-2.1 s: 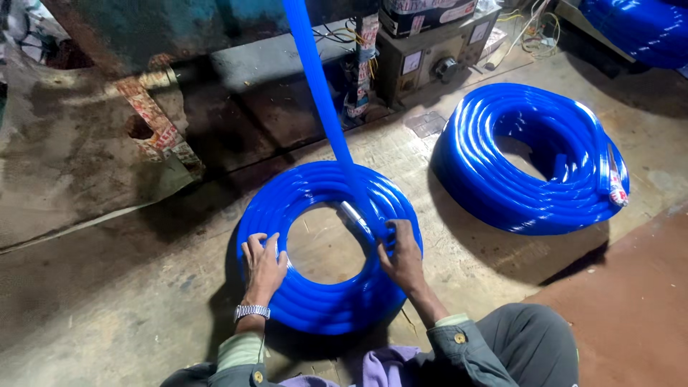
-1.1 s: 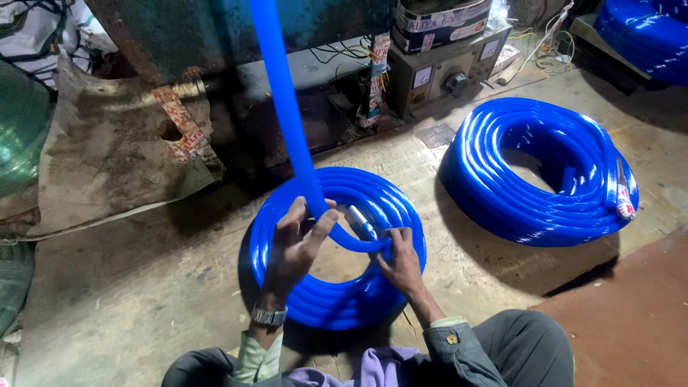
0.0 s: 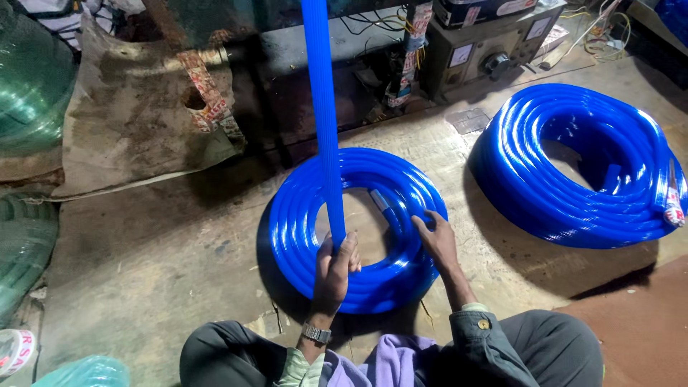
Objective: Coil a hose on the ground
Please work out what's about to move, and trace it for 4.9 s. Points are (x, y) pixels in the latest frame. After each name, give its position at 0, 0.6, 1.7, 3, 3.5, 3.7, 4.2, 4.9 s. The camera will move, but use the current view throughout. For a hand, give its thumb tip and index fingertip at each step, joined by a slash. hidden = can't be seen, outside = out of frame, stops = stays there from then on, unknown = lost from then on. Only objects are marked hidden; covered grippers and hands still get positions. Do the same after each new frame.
left hand: (353, 234)/(354, 255) (332, 218)/(342, 242) (306, 197)/(309, 204) (312, 207)/(299, 209) (310, 215)/(297, 201) (310, 216)/(298, 202) (310, 217)/(301, 200) (308, 221)/(310, 207)
right hand: (411, 215)/(423, 211) (408, 223)/(422, 217) (385, 244)/(389, 230) (376, 275)/(376, 269) (370, 279)/(368, 276) (373, 279)/(372, 273) (365, 285)/(361, 268) (322, 257)/(320, 244)

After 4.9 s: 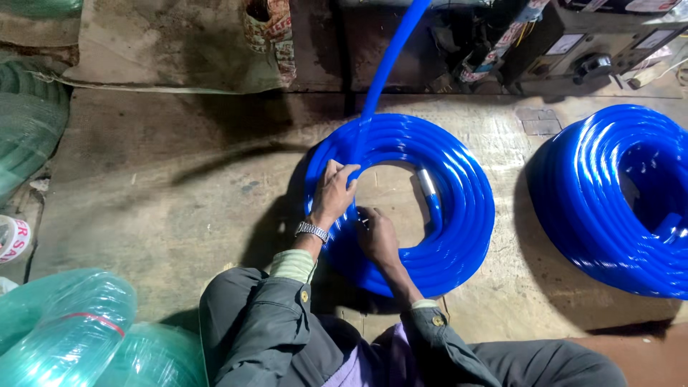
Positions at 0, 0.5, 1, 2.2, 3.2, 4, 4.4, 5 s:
left hand: (353, 182)/(358, 167) (354, 184)/(358, 168) (356, 184)/(359, 171) (355, 185)/(362, 172) (355, 184)/(361, 172) (353, 184)/(360, 173) (354, 180)/(363, 175) (379, 228)/(368, 228)
right hand: (356, 222)/(356, 208) (382, 177)/(383, 155) unknown

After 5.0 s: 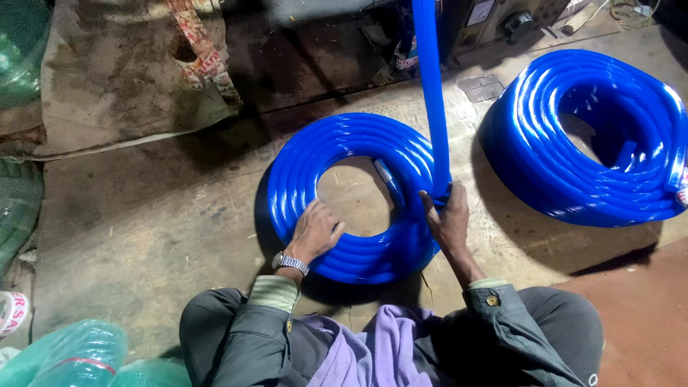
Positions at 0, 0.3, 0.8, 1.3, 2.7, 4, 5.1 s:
left hand: (345, 222)/(336, 225) (344, 221)/(335, 224) (348, 166)/(345, 157) (383, 179)/(380, 159) (316, 194)/(323, 195) (306, 185)/(312, 185) (310, 189)/(289, 179)
right hand: (420, 192)/(444, 188) (418, 197)/(440, 192) (418, 213)/(418, 195) (417, 209)/(422, 187) (407, 201)/(425, 192) (409, 206)/(423, 192) (372, 253)/(370, 238)

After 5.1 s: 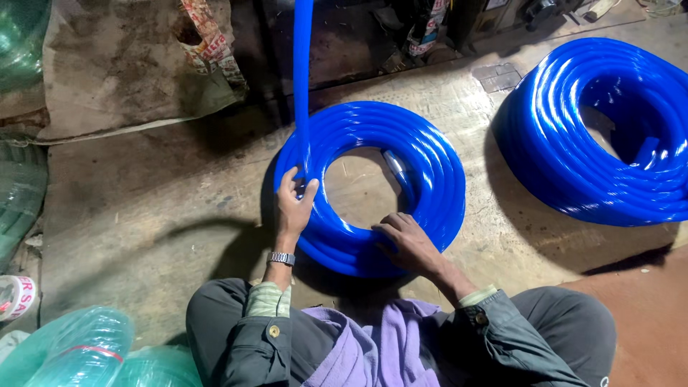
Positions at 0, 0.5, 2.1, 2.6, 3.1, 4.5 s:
blue hose with a silver end: (369, 188) (370, 191) (368, 192) (360, 191) (354, 191) (362, 191)
left hand: (316, 179)/(295, 168) (319, 179)/(302, 165) (323, 183)/(317, 166) stops
right hand: (378, 246)/(377, 231) (379, 246)/(377, 231) (383, 14)/(383, 10) outside (451, 52)/(471, 35) (441, 140)/(464, 128)

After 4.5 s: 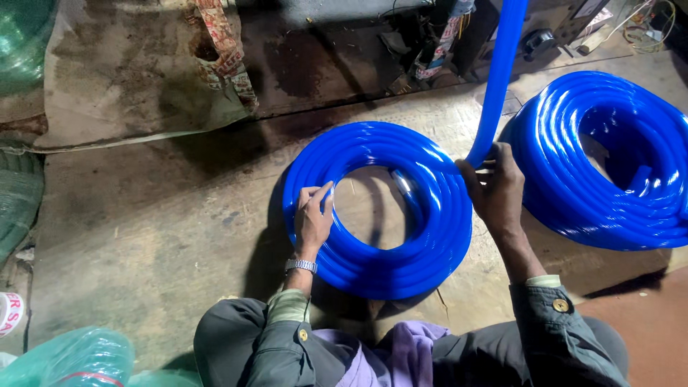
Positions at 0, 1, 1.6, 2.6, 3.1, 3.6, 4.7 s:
blue hose with a silver end: (377, 209) (379, 206) (385, 206) (409, 227) (412, 229) (417, 231) (398, 215)
left hand: (330, 197)/(332, 183) (329, 195)/(330, 181) (328, 200)/(327, 186) (502, 82)/(485, 62) (426, 160)/(431, 168) (427, 204)/(414, 246) (399, 219)/(389, 247)
right hand: (460, 162)/(483, 151) (454, 183)/(473, 176) (450, 191)/(468, 183) (441, 221)/(449, 202) (459, 220)/(459, 193) (458, 201)/(462, 191) (434, 214)/(446, 195)

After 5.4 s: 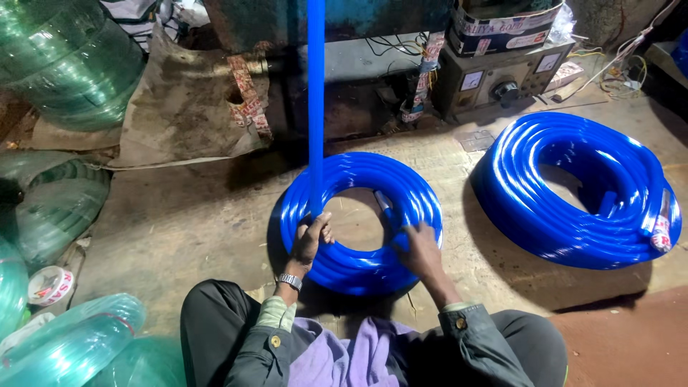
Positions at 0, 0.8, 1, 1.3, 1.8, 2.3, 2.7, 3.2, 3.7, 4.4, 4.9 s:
blue hose with a silver end: (360, 221) (356, 220) (355, 217) (353, 216) (354, 218) (357, 220) (358, 220) (358, 219) (357, 220) (359, 225) (343, 218)
left hand: (331, 212)/(326, 229) (328, 208)/(329, 220) (315, 195)/(308, 183) (302, 191)/(300, 187) (302, 192)/(305, 203) (305, 198)/(300, 198) (306, 198)/(303, 204) (310, 201)/(301, 200) (309, 203)/(301, 196) (310, 208)/(304, 193) (311, 210)/(311, 195)
right hand: (394, 248)/(397, 231) (374, 275)/(376, 260) (373, 276)/(377, 261) (377, 275)/(380, 263) (394, 264)/(404, 258) (359, 274)/(360, 266) (354, 270)/(358, 267) (349, 266)/(348, 264) (347, 266)/(344, 261) (333, 90)/(333, 74) (338, 62)/(343, 50)

